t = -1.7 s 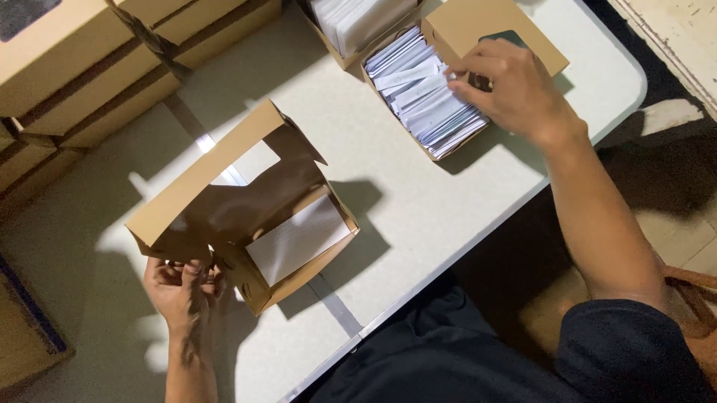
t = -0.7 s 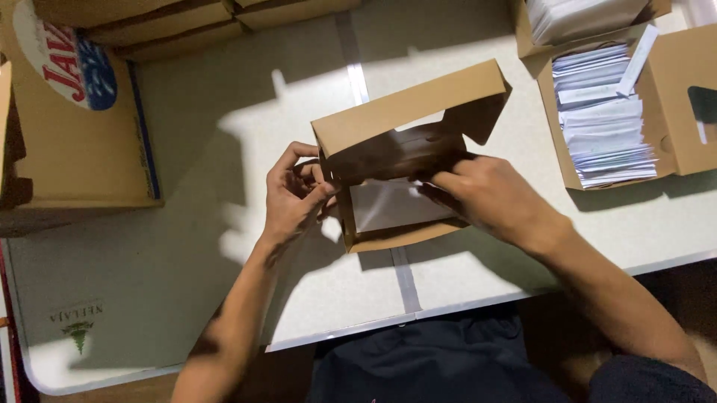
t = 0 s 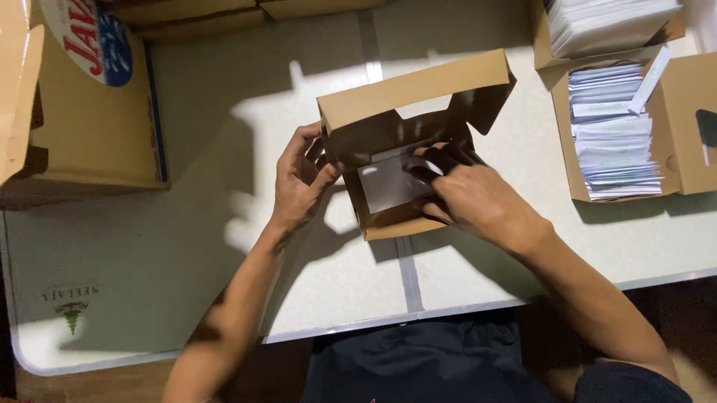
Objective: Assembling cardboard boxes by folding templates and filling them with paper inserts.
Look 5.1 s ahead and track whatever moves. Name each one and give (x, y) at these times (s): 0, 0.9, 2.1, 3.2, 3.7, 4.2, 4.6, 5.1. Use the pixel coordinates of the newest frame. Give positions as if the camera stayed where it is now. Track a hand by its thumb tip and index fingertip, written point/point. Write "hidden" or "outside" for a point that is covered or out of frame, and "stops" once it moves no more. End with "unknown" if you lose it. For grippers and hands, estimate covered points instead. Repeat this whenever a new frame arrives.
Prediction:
brown cardboard box with window: (409, 151) (396, 154) (394, 115) (412, 102) (398, 110) (406, 107) stops
narrow white paper packet: (398, 152) (378, 156) hidden hidden hidden hidden hidden hidden
left hand: (338, 172)/(334, 138) (322, 164)/(312, 130) (342, 206)/(308, 114) (354, 183)/(333, 125) (387, 188)/(362, 118) (413, 166)/(379, 89) (416, 169)/(379, 94) (418, 169)/(383, 100)
right hand: (426, 209)/(445, 200) (472, 136)/(475, 95) (473, 182)/(503, 99) (467, 141)/(485, 69) (459, 140)/(439, 96) (438, 159)/(426, 128) (433, 167)/(424, 133) (435, 161)/(427, 147)

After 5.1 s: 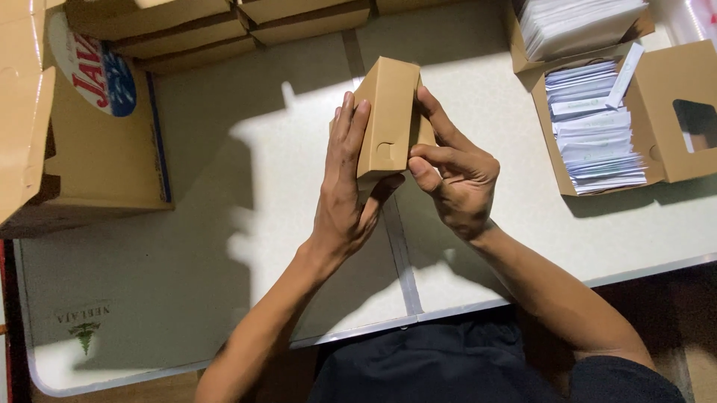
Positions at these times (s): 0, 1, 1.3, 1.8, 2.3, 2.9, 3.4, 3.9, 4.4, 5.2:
brown cardboard box with window: (388, 121) (387, 123) (388, 121) (385, 118) (374, 109) (381, 101) (342, 114) outside outside outside
die-cut cardboard box template with window: (20, 112) (20, 112) (20, 112) (20, 112) (20, 112) (20, 112) (20, 112) (20, 112) (20, 112) outside
left hand: (404, 175)/(362, 114) (408, 178)/(368, 111) (412, 179)/(369, 112) (404, 194)/(363, 123) (362, 172)/(342, 122) (320, 148)/(334, 134) (249, 145)/(281, 134) (105, 224)/(19, 185) outside outside
right hand: (417, 167)/(409, 154) (418, 163)/(408, 147) (416, 170)/(407, 153) (400, 172)/(408, 126) (456, 113)/(427, 112) (467, 111)/(432, 112) (419, 147)/(403, 125) (419, 16)/(384, 27) outside outside

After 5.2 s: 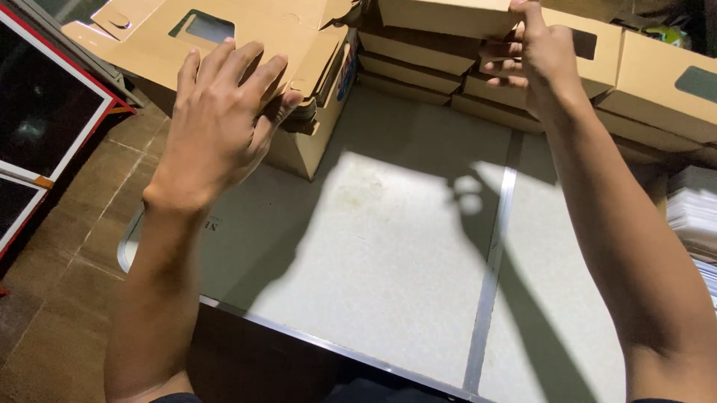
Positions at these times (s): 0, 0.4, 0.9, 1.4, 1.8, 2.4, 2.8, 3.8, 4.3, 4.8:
brown cardboard box with window: (448, 13) (447, 16) (448, 15) (449, 11) (450, 9) (435, 13) (423, 12) (453, 24) stops
die-cut cardboard box template with window: (230, 31) (230, 30) (231, 31) (235, 31) (217, 24) (198, 27) (196, 26) (65, 56) (513, 245) (448, 253)
left hand: (296, 103)/(282, 59) (296, 101)/(283, 59) (312, 146)/(295, 54) (303, 112)/(309, 71) (289, 76)/(283, 57) (280, 100)/(277, 72) (289, 129)/(271, 65) outside (426, 200)/(436, 189) (431, 164)/(493, 149)
right hand: (520, 3)/(501, 36) (506, 4)/(510, 44) outside/(510, 34) outside/(519, 26) outside/(516, 29) outside/(502, 38) (479, 8)/(481, 50) (473, 75)/(471, 95) (670, 200)/(594, 196) (565, 245)/(553, 229)

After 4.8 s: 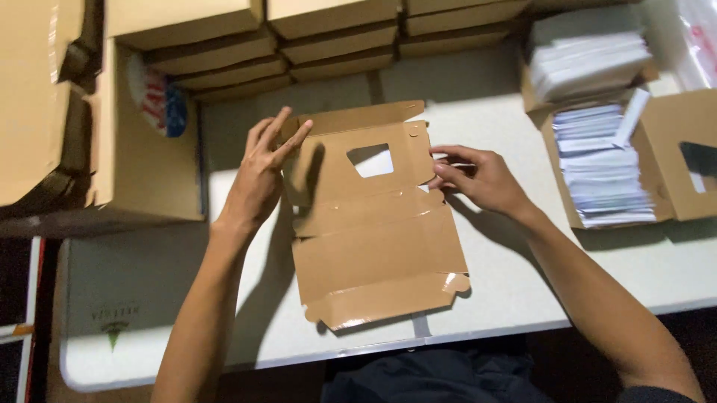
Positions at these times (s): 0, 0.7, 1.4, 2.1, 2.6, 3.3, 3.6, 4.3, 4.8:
die-cut cardboard box template with window: (372, 218) (375, 206) (377, 200) (368, 191) (351, 182) (350, 183) (347, 181) (346, 180) (363, 195)
left hand: (265, 166)/(309, 123) (417, 232)/(426, 201) (411, 227)/(416, 185) (401, 206)/(395, 203) (385, 194)/(382, 209) (398, 221)/(401, 203) (400, 224)/(401, 204) (400, 222)/(391, 220) (376, 209)/(383, 212)
right hand: (439, 169)/(430, 157) (440, 168)/(440, 175) (432, 170)/(433, 195) (436, 224)/(418, 211) (456, 223)/(433, 217) (426, 228)/(429, 235) (424, 228)/(429, 234) (417, 228)/(428, 224) (446, 204)/(439, 188)

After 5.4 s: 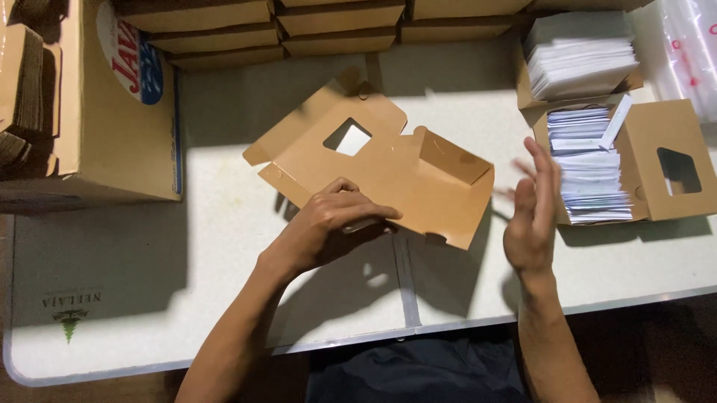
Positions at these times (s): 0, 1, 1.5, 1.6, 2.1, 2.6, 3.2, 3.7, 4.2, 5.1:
die-cut cardboard box template with window: (375, 168) (354, 187) (348, 185) (348, 185) (349, 185) (344, 184) (350, 179) (351, 177) (332, 199) (293, 191)
left hand: (384, 235)/(394, 219) (408, 225)/(405, 219) (408, 226)/(409, 218) (407, 224)/(406, 217) (407, 221)/(407, 213) (405, 219)/(404, 197) (409, 226)/(416, 214) (409, 227)/(416, 216) (389, 257)/(371, 247) (363, 189)/(353, 204)
right hand: (538, 178)/(519, 150) (429, 234)/(442, 232) (422, 229)/(436, 225) (424, 223)/(450, 189) (420, 224)/(444, 155) (414, 218)/(440, 154) (464, 399)/(448, 401) (454, 385)/(447, 390) (459, 392)/(458, 398) (374, 197)/(366, 188)

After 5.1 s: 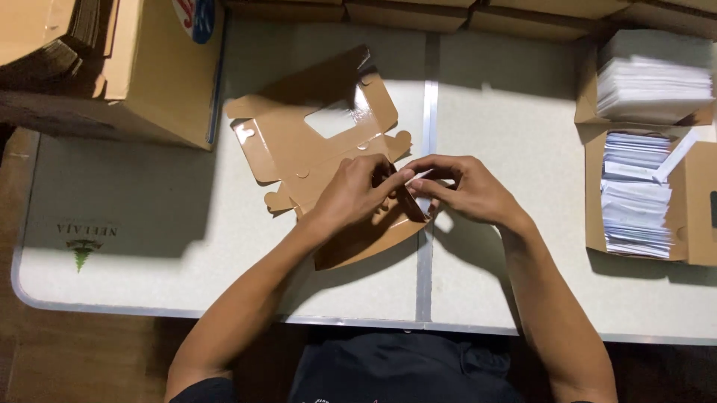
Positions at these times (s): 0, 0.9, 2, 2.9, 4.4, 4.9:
die-cut cardboard box template with window: (334, 162) (370, 140) (372, 142) (367, 145) (362, 144) (360, 149)
left hand: (408, 174)/(391, 187) (394, 153)/(399, 179) (394, 155)/(398, 181) (400, 158)/(387, 180) (398, 157)/(391, 175) (406, 175)/(399, 184)
right hand: (416, 184)/(407, 173) (431, 165)/(430, 153) (421, 177)/(412, 170) (424, 191)/(424, 176) (438, 180)/(438, 134) (432, 172)/(405, 161)

